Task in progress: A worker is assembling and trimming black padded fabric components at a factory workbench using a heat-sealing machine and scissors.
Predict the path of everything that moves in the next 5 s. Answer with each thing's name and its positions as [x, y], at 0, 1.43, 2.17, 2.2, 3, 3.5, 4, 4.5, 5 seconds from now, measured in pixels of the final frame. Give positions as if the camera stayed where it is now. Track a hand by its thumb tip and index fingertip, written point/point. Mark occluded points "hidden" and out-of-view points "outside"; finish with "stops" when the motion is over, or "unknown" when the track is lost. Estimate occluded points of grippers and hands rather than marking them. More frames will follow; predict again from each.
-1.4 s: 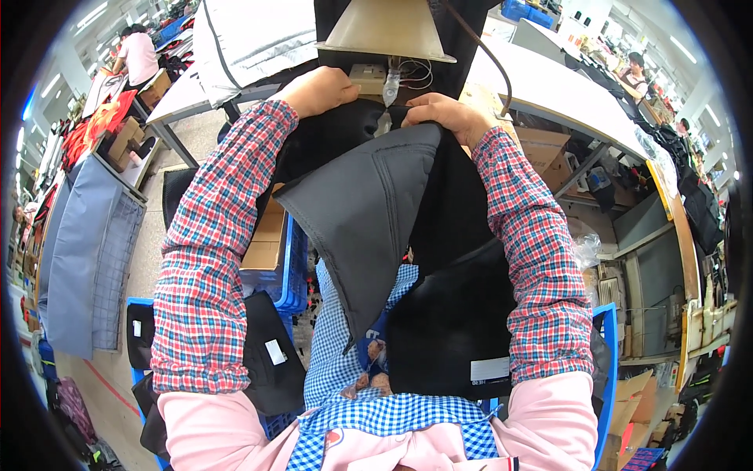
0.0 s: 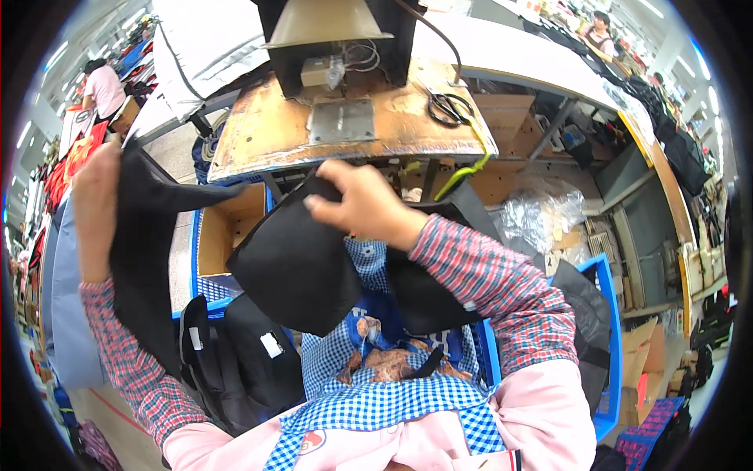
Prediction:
black padded fabric panel: [324, 259] hidden [591, 298] [591, 298] [591, 298] [591, 298] [591, 298] [591, 298] hidden
black padded fabric panel: [147, 235] [377, 258] [391, 228] [386, 229] [419, 266] [431, 272] [434, 277] [420, 274] [418, 263]
black padded fabric panel: hidden hidden hidden hidden [285, 288] [285, 288] [278, 321] [285, 314] [270, 281]
black scissors with yellow strap: [447, 107] [447, 107] [447, 107] [447, 107] [447, 107] [447, 107] [421, 96] [416, 89] [416, 89]
left hand: [110, 162]/[110, 146] [398, 221]/[396, 218] [378, 233]/[376, 206] [375, 233]/[373, 204] [342, 253]/[374, 245] [356, 257]/[385, 243] [372, 284]/[388, 272] [365, 282]/[388, 265] [348, 223]/[362, 216]
right hand: [311, 208]/[317, 181] [367, 305]/[367, 296] [537, 348]/[521, 342] [528, 342]/[511, 337] [621, 410]/[636, 367] [560, 258]/[572, 244] [427, 111]/[427, 103] [372, 126]/[375, 125] [383, 203]/[405, 194]

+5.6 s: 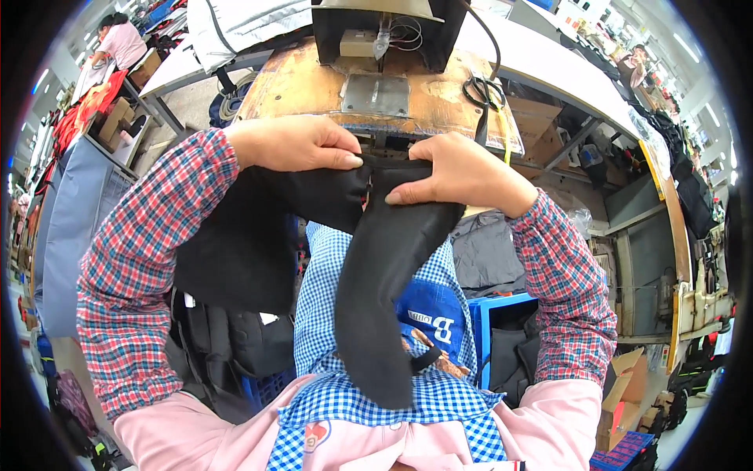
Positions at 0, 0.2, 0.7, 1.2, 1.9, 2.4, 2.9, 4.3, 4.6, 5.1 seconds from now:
black padded fabric panel: [394, 265] [355, 201] [377, 155] [375, 147] [377, 149] [372, 143] [372, 144] [488, 300] [448, 386] [534, 357]
black padded fabric panel: [253, 235] [225, 146] [216, 108] [212, 105] [235, 86] [238, 80] [237, 88] [295, 253] [316, 264] [347, 279]
left hand: [355, 165]/[353, 160] [367, 125]/[361, 123] [368, 89]/[360, 93] [365, 83]/[359, 86] [370, 76]/[361, 82] [370, 73]/[361, 78] [364, 75]/[357, 78] [436, 284]/[441, 248] [395, 291]/[402, 278] [400, 338]/[410, 320]
right hand: [394, 201]/[423, 173] [401, 156]/[419, 142] [394, 112]/[417, 106] [393, 97]/[414, 91] [398, 94]/[418, 87] [399, 88]/[418, 92] [394, 90]/[414, 83] [592, 230]/[577, 213] [582, 294]/[568, 278] [612, 245]/[589, 256]

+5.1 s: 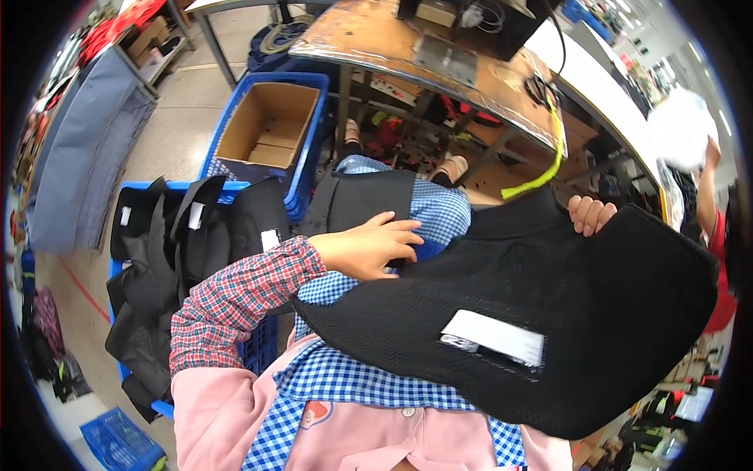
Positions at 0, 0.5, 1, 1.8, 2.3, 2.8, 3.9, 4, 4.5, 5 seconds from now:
black padded fabric panel: [529, 318] [553, 153] [533, 217] [494, 231] [464, 144] [471, 126] [471, 122] [472, 122] [472, 119] [472, 179]
black padded fabric panel: [359, 203] [369, 222] [384, 249] [356, 143] [346, 76] [349, 67] [357, 59] [357, 59] [361, 59] [269, 168]
left hand: [397, 277]/[409, 262] [334, 217]/[353, 232] [455, 267]/[422, 276] [422, 150]/[406, 121] [420, 66]/[396, 55] [427, 48]/[411, 42] [434, 37]/[419, 35] [432, 37]/[418, 33] [427, 38]/[406, 31] [392, 82]/[369, 114]
right hand: [618, 221]/[594, 228] [558, 238]/[571, 220] [581, 256]/[593, 258] [483, 135]/[481, 135] [473, 60]/[473, 70] [471, 40]/[471, 47] [476, 33]/[477, 40] [476, 32]/[476, 39] [477, 34]/[479, 42] [490, 98]/[483, 102]

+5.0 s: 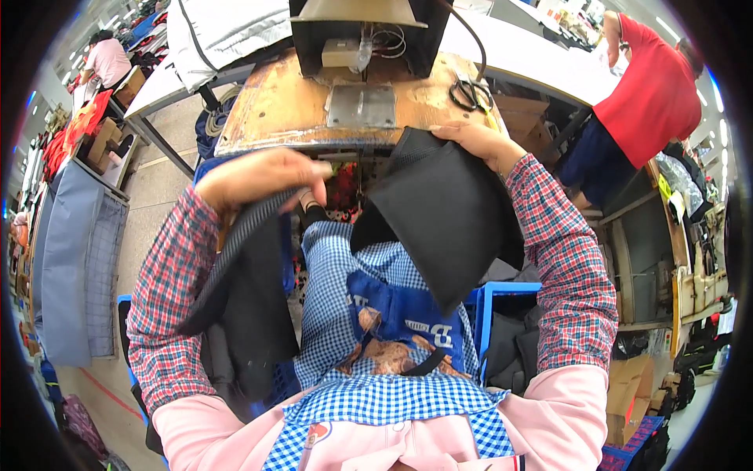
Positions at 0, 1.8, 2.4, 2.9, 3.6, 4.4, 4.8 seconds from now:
black padded fabric panel: [441, 218] [423, 224] [447, 245] [380, 279] [392, 251] [416, 254] [433, 234]
black padded fabric panel: [247, 283] [280, 339] [272, 312] [291, 266] [312, 201] [352, 306] [350, 269]
left hand: [326, 171]/[317, 204] [354, 254]/[354, 267] [285, 170]/[309, 188] [246, 127]/[238, 122] [302, 272]/[308, 282] [353, 224]/[355, 214] [375, 152]/[377, 145]
right hand: [434, 133]/[431, 137] [424, 157]/[425, 174] [452, 164]/[424, 171] [373, 211]/[373, 224] [403, 181]/[396, 199] [440, 179]/[430, 201] [487, 156]/[478, 179]

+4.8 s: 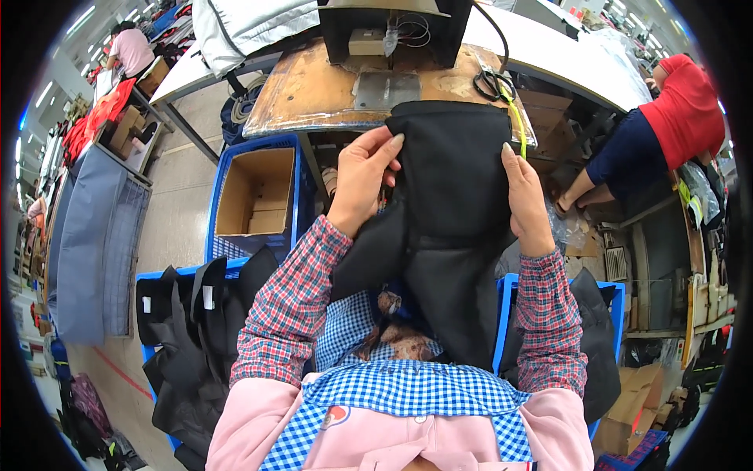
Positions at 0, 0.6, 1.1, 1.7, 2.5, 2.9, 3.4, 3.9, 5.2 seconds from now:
black padded fabric panel: [453, 224] [459, 189] [457, 185] [454, 191] [593, 257] [552, 378] [566, 330] hidden hidden
black padded fabric panel: [371, 253] [369, 198] [366, 191] [365, 197] hidden hidden hidden hidden hidden
joined black fabric and mesh panels: hidden hidden hidden hidden hidden hidden hidden [273, 323] [355, 291]
left hand: [399, 139]/[401, 132] [404, 84]/[406, 83] [398, 75]/[399, 73] [398, 83]/[399, 83] [302, 303]/[305, 286] [283, 234]/[283, 232] [283, 225]/[278, 222] [303, 312]/[298, 301] [343, 329]/[333, 322]
right hand: [507, 147]/[498, 170] [505, 91]/[504, 111] [498, 79]/[498, 96] [504, 96]/[502, 109] [650, 344]/[647, 329] [579, 404]/[581, 425] [574, 355]/[585, 366] [532, 245]/[532, 228] [382, 296]/[374, 288]

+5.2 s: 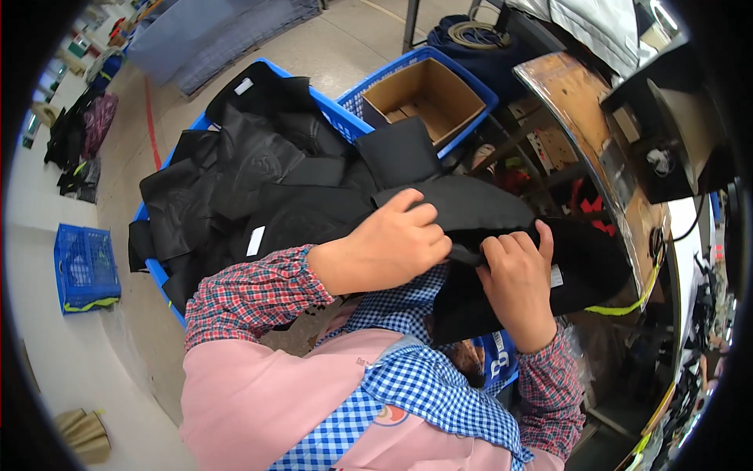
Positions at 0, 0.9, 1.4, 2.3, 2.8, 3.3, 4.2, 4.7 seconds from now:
joined black fabric and mesh panels: [482, 241] [504, 210] [393, 246] [392, 223] [456, 237] [483, 217] [509, 219] [492, 226]
left hand: [432, 258]/[433, 245] [466, 209]/[467, 197] [302, 232]/[321, 194] [424, 168]/[426, 156] [522, 216]/[523, 200] [515, 189]/[508, 181] [534, 180]/[519, 171] [552, 212]/[536, 199]
right hand: [484, 265]/[490, 253] [518, 231]/[519, 218] [410, 263]/[408, 238] [440, 213]/[426, 202] [524, 239]/[510, 228] [513, 281]/[531, 218] [587, 299]/[563, 273] [518, 225]/[528, 203]

